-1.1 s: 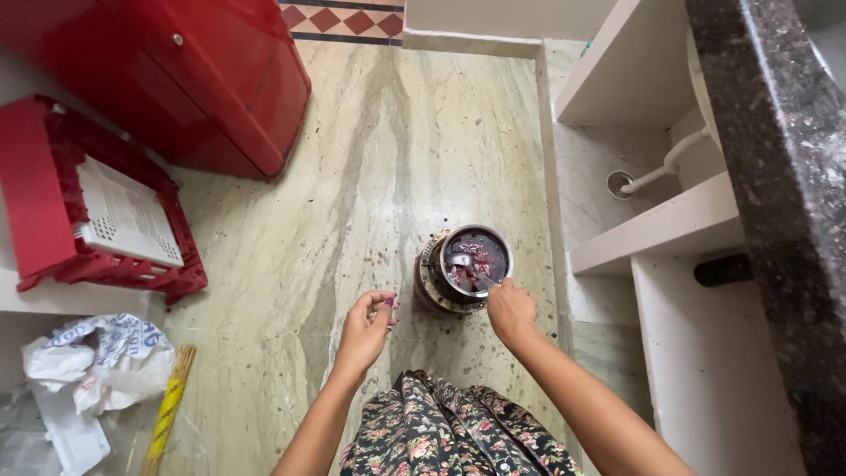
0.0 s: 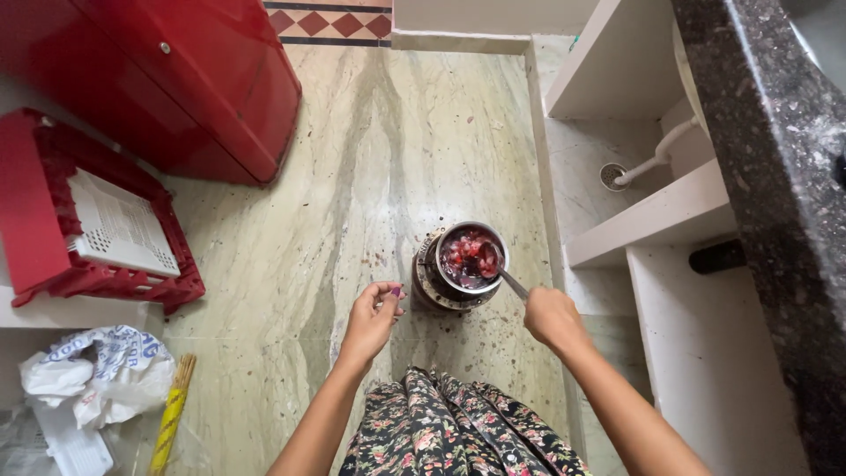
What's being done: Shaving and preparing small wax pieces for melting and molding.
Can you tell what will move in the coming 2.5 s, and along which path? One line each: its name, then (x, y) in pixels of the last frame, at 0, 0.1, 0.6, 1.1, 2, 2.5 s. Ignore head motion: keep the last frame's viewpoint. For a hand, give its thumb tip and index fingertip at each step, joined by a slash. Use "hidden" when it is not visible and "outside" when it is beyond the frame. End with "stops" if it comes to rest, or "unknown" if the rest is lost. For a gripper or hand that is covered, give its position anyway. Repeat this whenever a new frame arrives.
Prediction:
metal ladle: (505, 275) (505, 271) (487, 281) (488, 280) (497, 266) (465, 278)
small purple wax piece: (395, 291) (396, 289) (380, 299) (380, 302) (399, 287) (383, 308)
left hand: (394, 294)/(399, 286) (394, 293)/(399, 286) (379, 303)/(384, 294) (379, 305)/(384, 297) (398, 291)/(404, 284) (382, 311)/(390, 305)
right hand: (531, 306)/(532, 309) (536, 304)/(535, 304) (511, 301)/(512, 304) (511, 282)/(512, 286) (522, 292)/(520, 292) (496, 300)/(497, 309)

